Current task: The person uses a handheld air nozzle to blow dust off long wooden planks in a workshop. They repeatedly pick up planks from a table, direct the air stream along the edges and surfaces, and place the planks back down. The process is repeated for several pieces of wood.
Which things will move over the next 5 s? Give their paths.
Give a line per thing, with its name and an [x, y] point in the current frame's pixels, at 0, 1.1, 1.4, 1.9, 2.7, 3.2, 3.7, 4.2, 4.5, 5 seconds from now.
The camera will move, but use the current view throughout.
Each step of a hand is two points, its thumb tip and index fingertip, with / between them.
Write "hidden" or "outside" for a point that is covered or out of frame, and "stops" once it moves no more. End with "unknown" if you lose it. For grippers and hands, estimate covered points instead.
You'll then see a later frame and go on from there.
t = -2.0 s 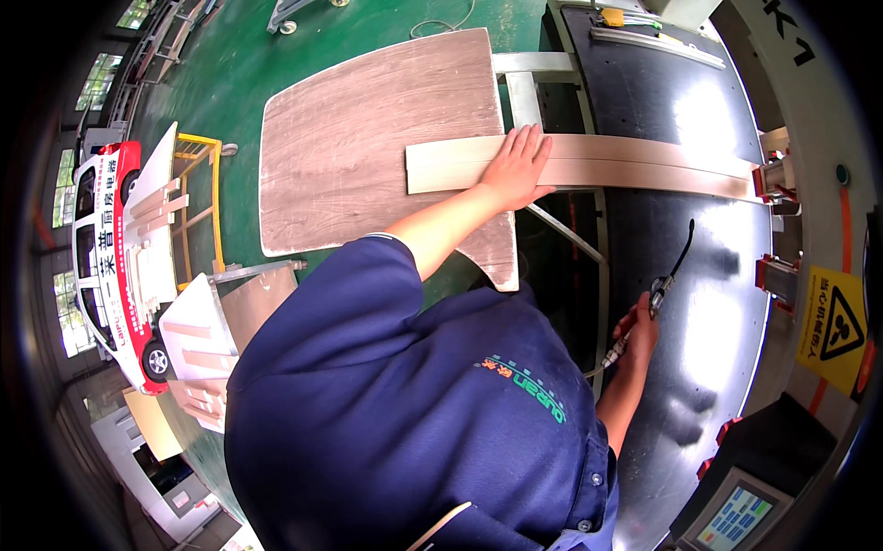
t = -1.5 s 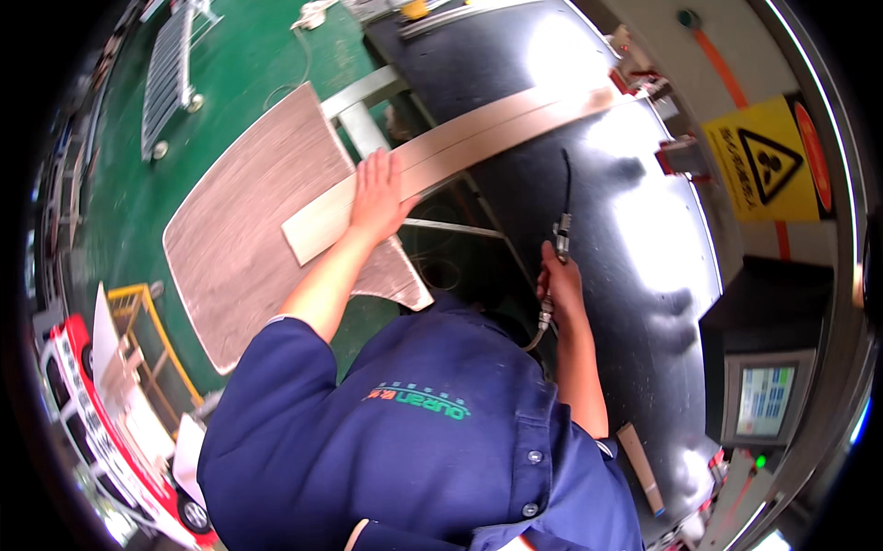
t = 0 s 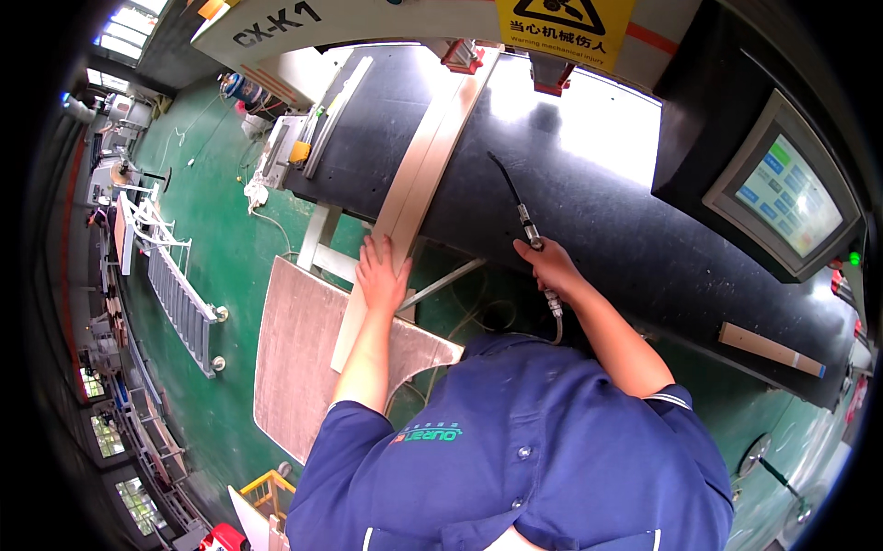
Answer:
air blow gun with black nozzle: [530, 230] [537, 227] [533, 226] [528, 219] [521, 214] [516, 221] [524, 220] [534, 216] [534, 213] [509, 147]
pair of long narrow wooden planks: hidden [405, 211] [405, 215] [406, 216] [403, 235] [401, 234] [411, 210] stops
right hand: [515, 242]/[528, 259] [523, 240]/[539, 258] [520, 240]/[536, 256] [516, 233]/[533, 252] [517, 227]/[533, 244] [510, 239]/[528, 253] [510, 234]/[527, 251] [518, 228]/[531, 246] [519, 224]/[531, 242] [485, 164]/[498, 187]

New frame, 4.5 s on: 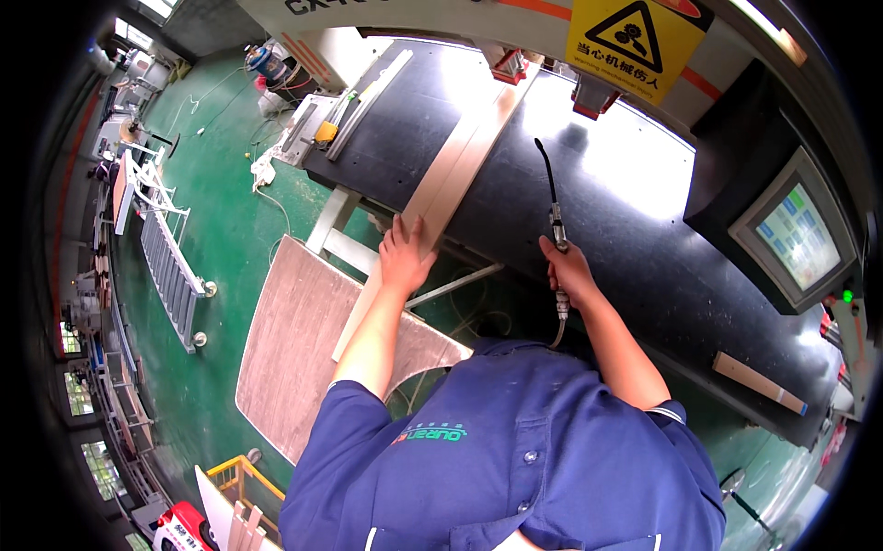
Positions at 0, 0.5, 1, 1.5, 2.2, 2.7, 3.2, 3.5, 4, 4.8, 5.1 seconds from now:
air blow gun with black nozzle: [557, 229] [549, 162] [500, 110] [488, 112] [497, 160] [566, 226] [561, 271] [550, 285] [570, 302] [583, 295] [582, 295]
right hand: [542, 237]/[550, 256] [524, 174]/[532, 199] [476, 125]/[483, 153] [462, 128]/[467, 148] [472, 173]/[473, 194] [542, 231]/[542, 250] [539, 277]/[540, 296] [533, 290]/[535, 305] [553, 307]/[556, 324] [566, 306]/[571, 321] [565, 306]/[569, 323]

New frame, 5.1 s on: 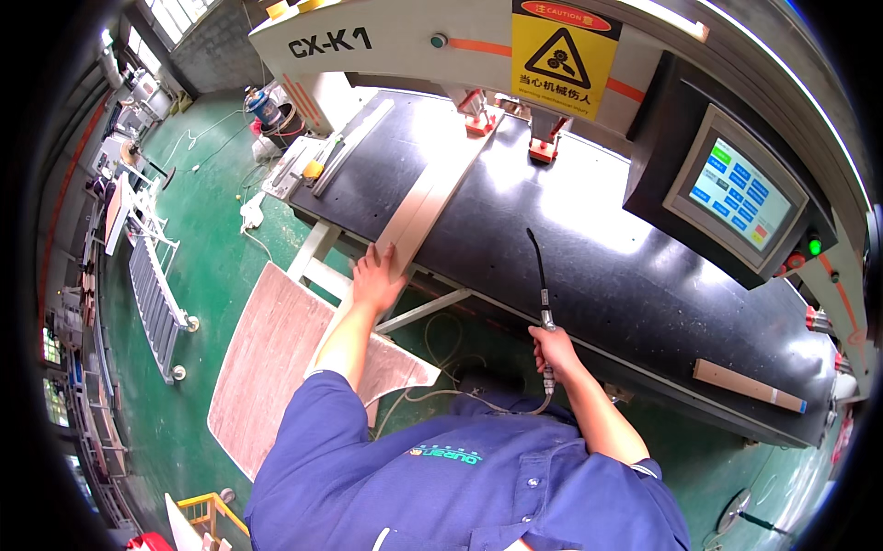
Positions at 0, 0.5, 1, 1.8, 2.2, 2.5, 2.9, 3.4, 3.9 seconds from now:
air blow gun with black nozzle: [546, 315] [542, 322] [527, 323] [538, 325] [541, 324] [547, 315] [517, 306] [495, 303] [517, 293]
pair of long narrow wooden planks: [395, 246] [395, 245] [397, 244] [399, 242] [393, 251] [397, 266] [383, 330] [379, 357] [378, 377]
right hand: [530, 327]/[536, 343] [528, 335]/[533, 350] [515, 337]/[521, 352] [523, 339]/[528, 353] [529, 341]/[536, 353] [534, 331]/[542, 345] [505, 328]/[516, 341] [479, 325]/[491, 337] [499, 315]/[511, 325]

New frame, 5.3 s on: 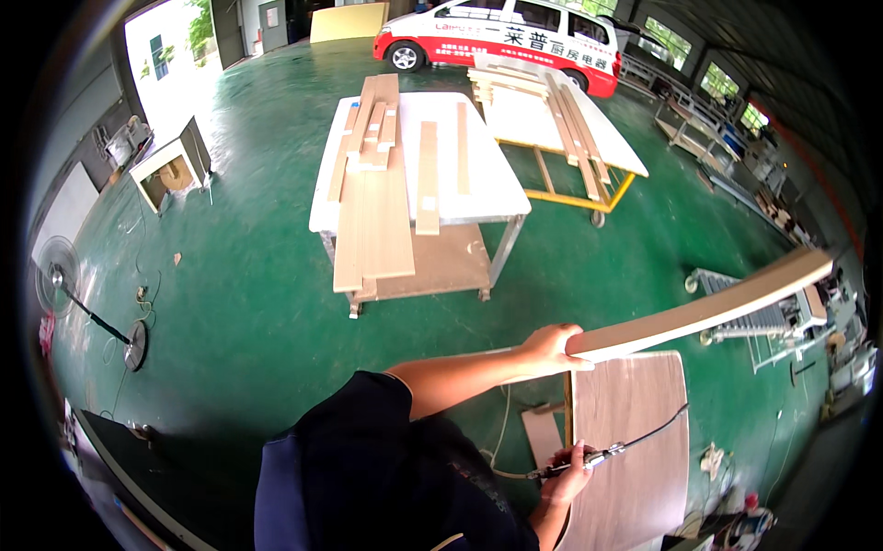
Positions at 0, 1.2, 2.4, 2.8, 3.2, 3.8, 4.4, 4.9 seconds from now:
air blow gun with black nozzle: [596, 457] [584, 242] [586, 196] [592, 175] [585, 162] [596, 176] [541, 180] [512, 185]
pair of long narrow wooden planks: [607, 342] [595, 164] [577, 144] stops
left hand: [587, 369]/[581, 340] [592, 172]/[597, 185] [577, 167]/[583, 182] [546, 186]/[551, 200] [530, 203]/[535, 210] [463, 205]/[442, 200] [467, 222]/[452, 221] [470, 213]/[454, 214]
right hand: [581, 445]/[576, 448] [574, 241]/[585, 247] [580, 200]/[592, 203] [586, 180]/[597, 182] [586, 165]/[593, 172] [593, 178]/[597, 184] [540, 187]/[543, 191] [515, 191]/[518, 194]

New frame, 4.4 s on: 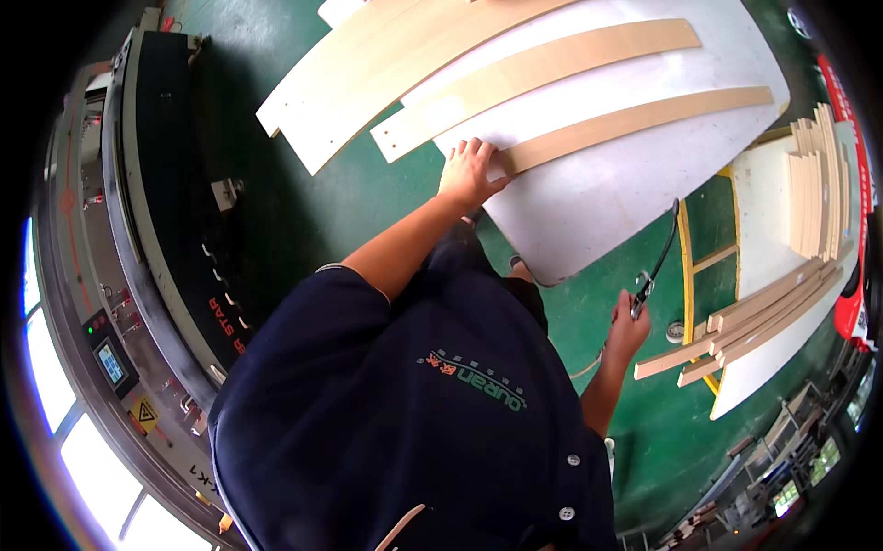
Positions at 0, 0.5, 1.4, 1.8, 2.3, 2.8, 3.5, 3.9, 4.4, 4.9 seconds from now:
air blow gun with black nozzle: [642, 293] [610, 241] [611, 238] [576, 183] [537, 144] [529, 145] [566, 157] [582, 246] [560, 269] [559, 256]
left hand: [504, 179]/[492, 153] [528, 176]/[514, 149] [502, 213]/[494, 181] [594, 194]/[587, 195] [553, 133]/[545, 153] [543, 138]/[536, 158] [588, 160]/[575, 176] [586, 64]/[573, 42] outside [561, 64]/[553, 23]
right hand: [624, 294]/[621, 300] [592, 250]/[594, 255] [597, 241]/[597, 250] [566, 204]/[580, 200] [520, 216]/[523, 227] [509, 215]/[511, 229] [541, 209]/[572, 209] [552, 249]/[559, 265] [530, 271]/[539, 285] [531, 262]/[537, 277]

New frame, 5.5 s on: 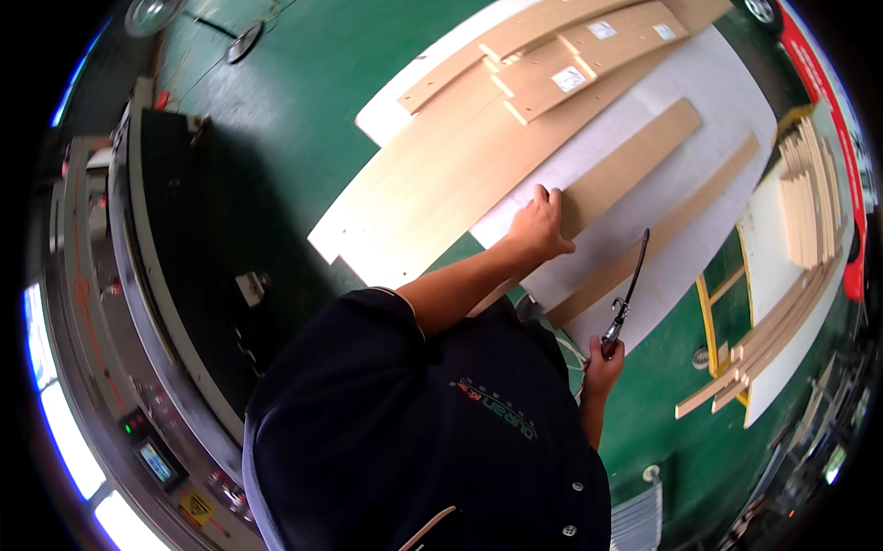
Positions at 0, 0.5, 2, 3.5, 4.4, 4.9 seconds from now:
air blow gun with black nozzle: [615, 324] [618, 245] [367, 345] [292, 463] [255, 442] [233, 420]
wide wooden plank with white label: [573, 209] [487, 279] [322, 411] [303, 479] [291, 476] [289, 480]
thin narrow wooden plank: [665, 231] [639, 258] [271, 290] [256, 495] stops
left hand: [565, 248]/[552, 198] [472, 348]/[446, 298] [333, 451]/[308, 448] [297, 476]/[306, 492] [283, 466]/[288, 485] [282, 467]/[284, 487]
right hand: [594, 337]/[601, 345] [602, 258]/[621, 269] [377, 363]/[369, 324] [297, 463]/[281, 451] [260, 440]/[257, 434] [237, 420]/[235, 415]

